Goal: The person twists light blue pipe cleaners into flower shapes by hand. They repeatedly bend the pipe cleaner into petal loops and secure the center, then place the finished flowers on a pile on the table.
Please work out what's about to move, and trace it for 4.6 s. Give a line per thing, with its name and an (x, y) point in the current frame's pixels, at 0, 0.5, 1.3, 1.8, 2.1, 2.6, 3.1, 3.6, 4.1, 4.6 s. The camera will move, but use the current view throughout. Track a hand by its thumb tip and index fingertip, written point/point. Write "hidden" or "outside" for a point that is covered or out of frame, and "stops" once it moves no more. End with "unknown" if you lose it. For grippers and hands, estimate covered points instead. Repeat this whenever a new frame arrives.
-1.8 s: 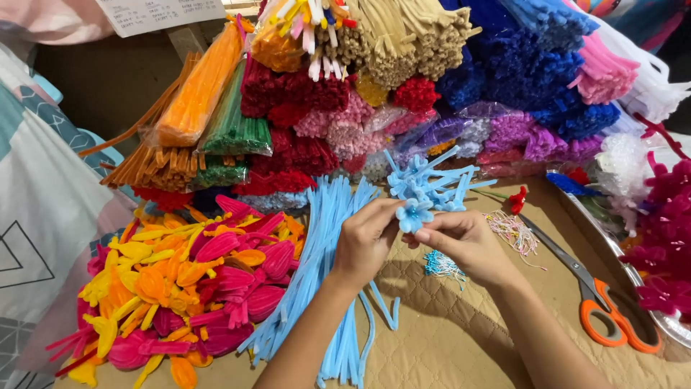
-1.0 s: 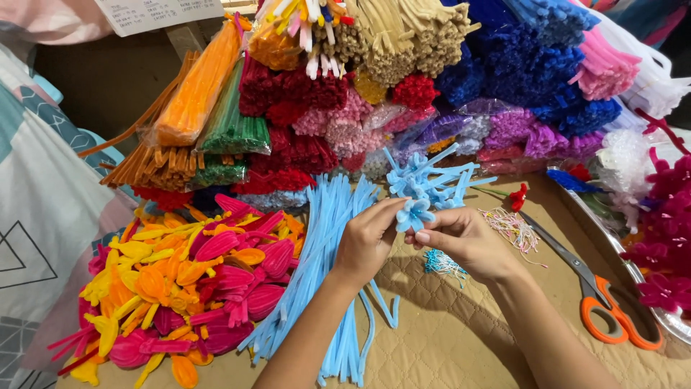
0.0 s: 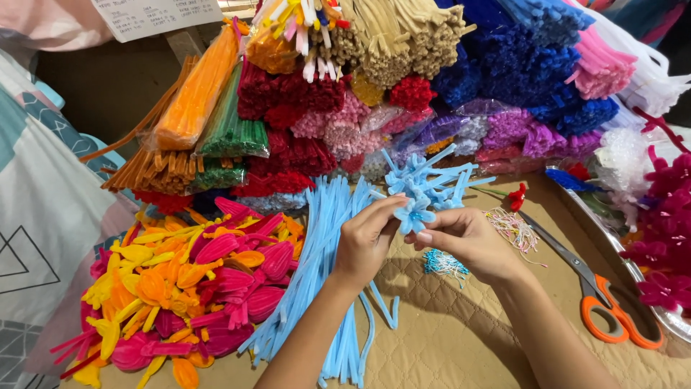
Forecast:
light blue pipe cleaner flower: (413, 215) (414, 214) (410, 213) (413, 218) (412, 219) (409, 216) (406, 215) (409, 220) (407, 224) (411, 233)
left hand: (399, 214)/(411, 204) (402, 213)/(412, 211) (401, 213)/(413, 206) (407, 214)/(416, 208) (406, 217)/(414, 204) (404, 218)/(411, 213) (401, 216)/(407, 206) (406, 219)/(415, 209) (406, 218)/(409, 211) (417, 227)/(415, 222)
right hand: (415, 238)/(410, 237) (412, 240)/(408, 239) (419, 232)/(418, 233) (424, 231)/(419, 234) (420, 244)/(416, 246) (414, 242)/(408, 243) (412, 234)/(405, 242) (412, 245)/(412, 245) (427, 221)/(420, 218) (425, 230)/(421, 231)

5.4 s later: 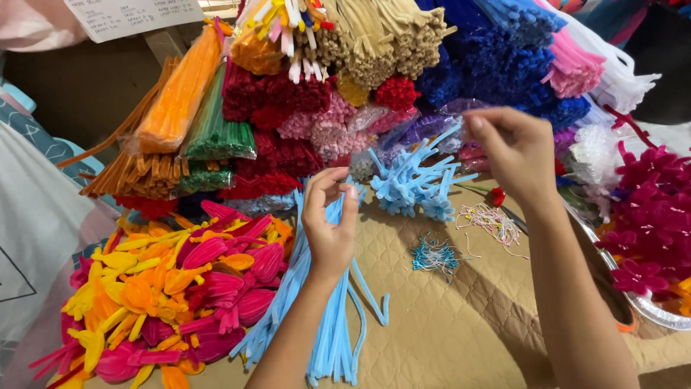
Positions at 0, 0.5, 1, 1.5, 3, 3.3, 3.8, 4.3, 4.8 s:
single light blue pipe cleaner: (364, 286) (363, 279) (389, 252) (389, 252) (324, 180) (306, 185) (317, 181) (316, 189) (397, 209)
left hand: (352, 188)/(345, 173) (331, 183)/(338, 174) (352, 187)/(358, 184) (375, 205)/(362, 178) (320, 174)/(326, 171) (285, 171)/(292, 167) (303, 175)/(307, 171) (268, 171)/(272, 165) (325, 187)/(328, 182)
right hand: (469, 118)/(464, 112) (355, 266)/(363, 270) (377, 216)/(368, 201) (457, 166)/(456, 179) (374, 220)/(367, 223) (370, 250)/(360, 242) (389, 208)/(381, 206) (401, 224)/(391, 228) (430, 234)/(409, 211)

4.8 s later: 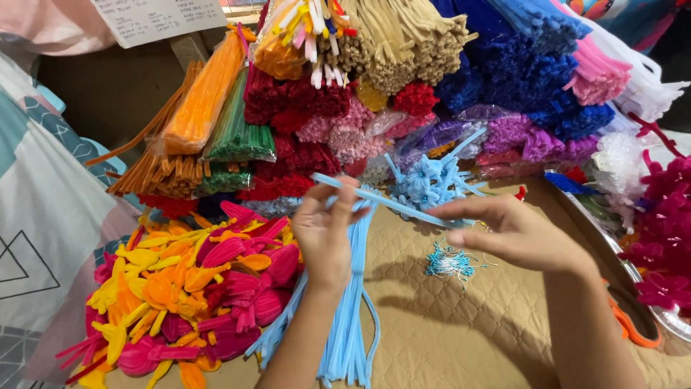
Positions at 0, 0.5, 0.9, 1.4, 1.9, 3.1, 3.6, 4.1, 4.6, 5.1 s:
single light blue pipe cleaner: (416, 214) (465, 226) (420, 222) (546, 227) (512, 234) (414, 255) (439, 206) (443, 213) (461, 245) (445, 368)
left hand: (346, 190)/(348, 185) (379, 199)/(386, 198) (398, 209)/(408, 204) (429, 272)/(430, 267) (426, 251)/(429, 251) (429, 207)/(435, 208) (431, 220)/(435, 211) (442, 222)/(441, 215) (457, 257)/(455, 263) outside
right hand: (450, 240)/(427, 216) (419, 222)/(411, 216) (433, 237)/(426, 231) (447, 267)/(449, 270) (462, 243)/(457, 240) (451, 203)/(453, 199) (437, 213)/(446, 209) (449, 227)/(467, 229) (477, 272)/(494, 237) (503, 381)/(505, 366)

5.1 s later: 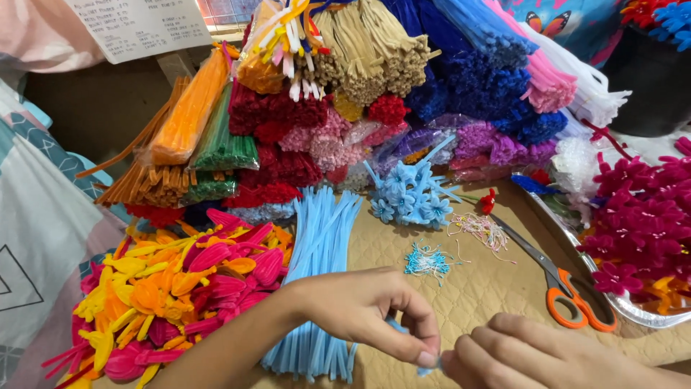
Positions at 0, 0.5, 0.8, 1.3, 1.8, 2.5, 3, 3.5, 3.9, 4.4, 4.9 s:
single light blue pipe cleaner: (416, 351) (337, 296) (415, 306) (309, 303) (425, 273) (410, 234) (419, 268) (413, 268) (420, 284) (429, 291) (418, 283)
left hand: (427, 365)/(430, 363) (439, 298)/(426, 303) (428, 313)/(421, 309) (438, 313)/(425, 308) (417, 266)/(425, 269) (409, 239)/(405, 252) (413, 297)/(406, 306) (410, 292)/(403, 300) (416, 292)/(422, 288) (426, 300)/(425, 298) (421, 284)/(426, 281)
right hand: (463, 356)/(463, 342) (448, 286)/(461, 305) (459, 318)/(438, 300) (447, 314)/(456, 315) (437, 270)/(420, 267) (426, 250)/(427, 236) (448, 272)/(428, 260) (424, 264)/(426, 254) (418, 273)/(417, 272) (423, 274)/(422, 271) (423, 266)/(423, 259)

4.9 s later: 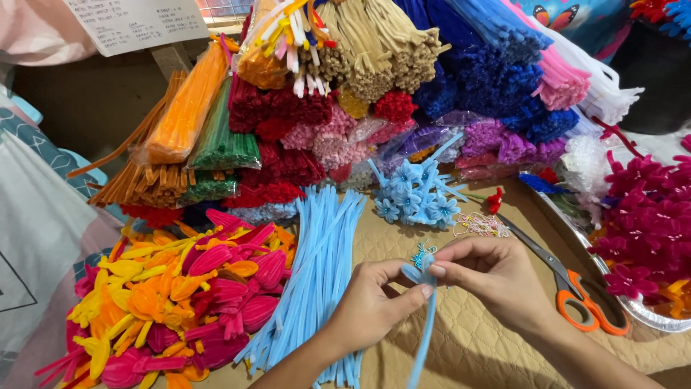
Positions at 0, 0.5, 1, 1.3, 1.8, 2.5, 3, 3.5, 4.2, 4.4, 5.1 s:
single light blue pipe cleaner: (429, 287) (411, 295) (405, 305) (407, 299) (410, 307) (425, 281) (423, 284) (423, 275) (419, 307) (406, 272) (388, 251)
left hand: (433, 289)/(437, 285) (407, 301)/(405, 300) (408, 310)/(396, 313) (412, 304)/(406, 304) (411, 311)/(401, 320) (417, 294)/(421, 283) (421, 300)/(413, 298) (426, 293)/(422, 291) (429, 317)/(423, 323) (417, 284)/(419, 279) (391, 253)/(390, 258)
right hand: (434, 269)/(433, 262) (430, 298)/(433, 293) (418, 313)/(413, 302) (418, 307)/(416, 300) (433, 317)/(420, 302) (428, 278)/(431, 293) (429, 292)/(437, 297) (431, 278)/(437, 283) (421, 292)/(423, 300) (423, 267)/(409, 258) (429, 258)/(425, 261)

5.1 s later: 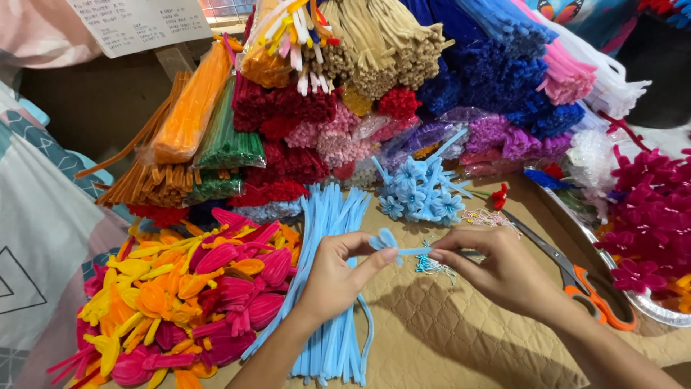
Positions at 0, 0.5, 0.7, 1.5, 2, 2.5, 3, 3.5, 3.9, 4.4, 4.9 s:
single light blue pipe cleaner: (393, 249) (406, 257) (404, 259) (415, 286) (420, 287) (424, 281) (412, 278) (408, 266) (401, 256) (392, 251) (385, 275)
left hand: (396, 251)/(395, 255) (410, 264)/(402, 265) (412, 266)/(401, 269) (420, 300)/(409, 314) (423, 300)/(413, 310) (432, 293)/(433, 291) (416, 284)/(421, 282) (410, 278)/(408, 279) (402, 267)/(396, 274) (397, 260)/(395, 271) (386, 290)/(378, 297)
right hand: (434, 256)/(430, 259) (413, 269)/(410, 275) (416, 269)/(414, 271) (443, 277)/(433, 268) (438, 273)/(440, 267) (431, 279)/(430, 278) (438, 276)/(422, 249) (427, 269)/(417, 264) (415, 247)/(407, 241) (407, 244)/(402, 236) (397, 290)/(392, 281)

